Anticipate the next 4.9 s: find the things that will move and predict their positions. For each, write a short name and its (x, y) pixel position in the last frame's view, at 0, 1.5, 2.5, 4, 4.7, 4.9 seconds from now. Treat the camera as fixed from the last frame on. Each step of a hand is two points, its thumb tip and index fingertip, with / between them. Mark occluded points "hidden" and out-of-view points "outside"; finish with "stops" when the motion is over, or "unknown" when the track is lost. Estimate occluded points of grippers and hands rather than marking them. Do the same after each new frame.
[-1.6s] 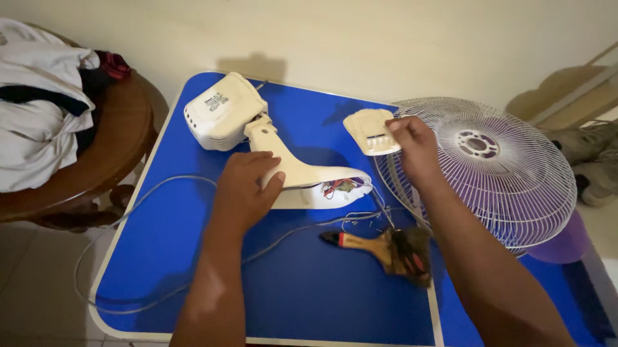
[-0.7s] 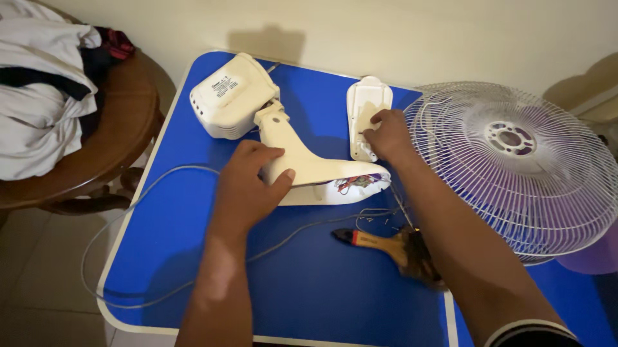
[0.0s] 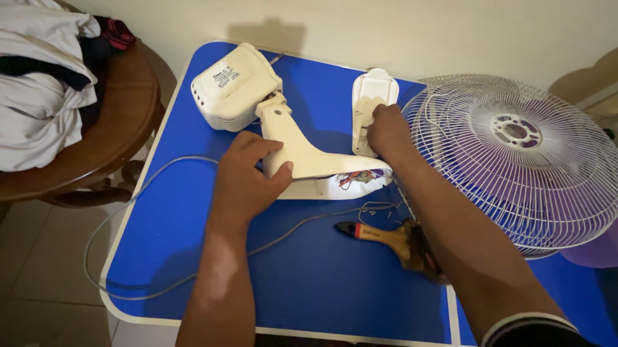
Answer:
wooden paintbrush with red and black tip: (398, 241) (398, 241) (398, 241) (358, 251) (391, 230) (394, 218)
screwdriver with black and red handle: (410, 214) (415, 206) (451, 227) (441, 234) (401, 247) (401, 247)
left hand: (289, 166)/(279, 144) (299, 180)/(291, 144) (329, 187)/(328, 170) (315, 248)/(313, 238) (343, 254)/(339, 244) (358, 258)/(351, 248)
right hand: (373, 125)/(377, 114) (389, 218)/(389, 205) (442, 236)/(446, 219) (424, 239)/(430, 229) (412, 270)/(416, 267) (384, 256)/(398, 229)

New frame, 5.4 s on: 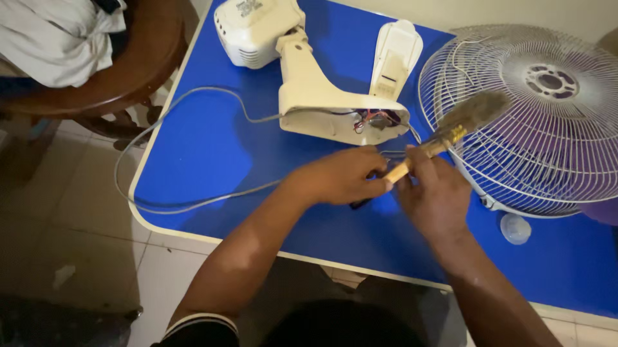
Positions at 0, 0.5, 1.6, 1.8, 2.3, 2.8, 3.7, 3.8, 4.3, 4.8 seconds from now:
wooden paintbrush with red and black tip: (430, 149) (448, 164) (345, 155) (346, 152) (334, 153) (334, 147) (371, 159) (373, 156) (405, 152) (408, 148)
left hand: (389, 188)/(379, 179) (305, 119)/(300, 67) (300, 109)/(303, 81) (286, 113)/(300, 83) (293, 114)/(300, 85) (296, 110)/(300, 84) (288, 111)/(293, 86) stops
right hand: (398, 169)/(409, 147) (432, 165)/(451, 152) (348, 180)/(342, 159) (350, 180)/(342, 158) (342, 185)/(330, 157) (338, 171)/(325, 146) (374, 189)/(369, 164) (379, 189)/(376, 163) (402, 173)/(406, 151) (411, 168)/(415, 148)

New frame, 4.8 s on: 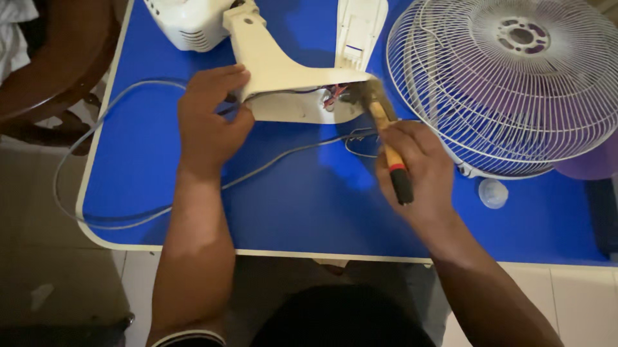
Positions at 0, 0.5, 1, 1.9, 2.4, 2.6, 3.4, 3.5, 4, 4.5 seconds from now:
white fan body with motor and stand: (258, 48) (259, 48) (258, 48) (259, 49) (258, 49) (255, 48) (252, 51) (249, 51) (242, 53) (236, 59)
wooden paintbrush with red and black tip: (383, 130) (364, 143) (365, 148) (357, 150) (330, 152) (320, 149) (296, 149) (301, 153) (361, 119) (336, 40)
left hand: (246, 104)/(247, 75) (245, 105)/(246, 78) (246, 103)/(245, 75) (248, 104)/(248, 75) (245, 106)/(245, 76) (246, 105)/(246, 75) (246, 108)/(244, 80) (244, 110)/(242, 80) (228, 111)/(228, 82) (219, 114)/(219, 84)
right hand: (386, 156)/(388, 134) (364, 171)/(364, 151) (367, 193)/(354, 160) (362, 185)/(346, 156) (337, 183)/(326, 157) (334, 183)/(318, 156) (314, 193)/(293, 159) (318, 191)/(299, 162) (354, 135)/(365, 102) (350, 62)/(341, 31)

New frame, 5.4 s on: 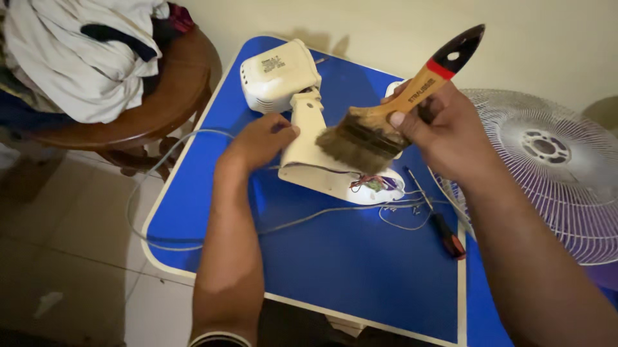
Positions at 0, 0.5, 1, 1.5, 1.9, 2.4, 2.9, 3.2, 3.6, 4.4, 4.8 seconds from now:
white fan body with motor and stand: (309, 127) (304, 120) (313, 125) (311, 126) (312, 126) (308, 127) (303, 135) (304, 137) (305, 137) (303, 144) (303, 147)
wooden paintbrush with red and black tip: (391, 112) (363, 100) (394, 111) (408, 113) (417, 128) (397, 112) (358, 102) (363, 97) (365, 99) (416, 107) (379, 108)
left hand: (296, 129)/(288, 127) (300, 133)/(292, 115) (303, 134)/(295, 111) (303, 139)/(295, 111) (301, 139)/(294, 110) (297, 140)/(292, 112) (296, 147)/(292, 115) (294, 150)/(292, 117) (292, 145)/(283, 122) (293, 161)/(294, 131) (288, 153)/(301, 126)
right hand: (396, 115)/(398, 96) (365, 104)/(363, 88) (399, 116)/(398, 101) (417, 112)/(423, 96) (424, 125)/(429, 114) (403, 111)/(402, 102) (365, 100)/(367, 85) (368, 95)/(368, 88) (368, 99)/(369, 85) (421, 103)/(428, 92) (384, 111)/(389, 98)

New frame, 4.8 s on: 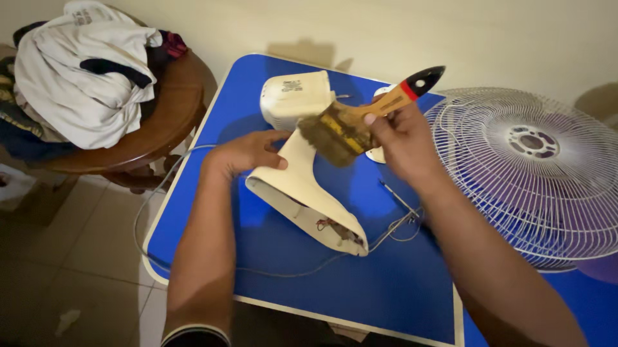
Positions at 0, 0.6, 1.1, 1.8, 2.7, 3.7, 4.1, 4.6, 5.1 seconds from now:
wooden paintbrush with red and black tip: (365, 118) (356, 123) (366, 125) (350, 110) (359, 112) (364, 129) (364, 130) (349, 118) (357, 113)
left hand: (282, 166)/(295, 139) (289, 155)/(288, 128) (287, 164)/(293, 137) stops
right hand: (370, 120)/(373, 107) (362, 122)/(367, 112) (372, 122)/(374, 114) (355, 114)/(355, 102) (359, 115)/(364, 109) (359, 132)/(363, 129) (363, 136)/(367, 129) (353, 127)/(356, 117) (357, 118)/(360, 109)

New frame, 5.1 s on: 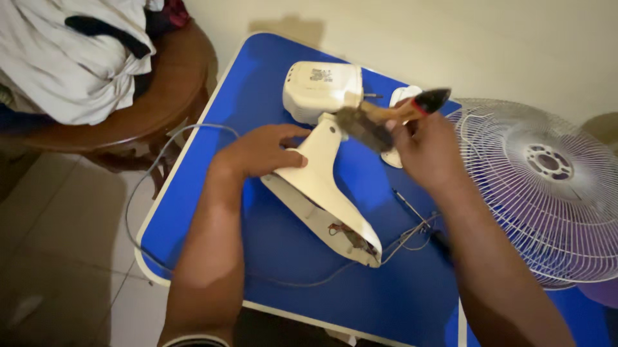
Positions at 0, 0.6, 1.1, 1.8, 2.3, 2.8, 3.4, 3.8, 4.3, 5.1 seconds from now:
white fan body with motor and stand: (322, 151) (320, 153) (319, 152) (316, 145) (328, 146) (328, 137) (317, 128) (318, 131) (314, 134) (302, 135)
wooden paintbrush with red and black tip: (386, 117) (368, 112) (383, 114) (408, 151) (413, 175) (428, 187) (408, 209) (415, 211) (423, 130) (366, 109)
left hand: (300, 161)/(309, 133) (301, 158)/(303, 139) (300, 160)/(305, 139) (296, 153)/(300, 128) (333, 159)/(314, 123) (335, 156)/(314, 135) (326, 149)/(306, 126) (318, 154)/(311, 128) (319, 158)/(309, 122) (267, 121)/(265, 112)
right hand: (386, 122)/(389, 112) (369, 117)/(372, 104) (384, 116)/(389, 105) (413, 156)/(418, 145) (418, 181)/(419, 172) (432, 190)/(435, 183) (413, 216)/(416, 206) (422, 215)/(422, 206) (424, 134)/(430, 124) (358, 104)/(378, 95)

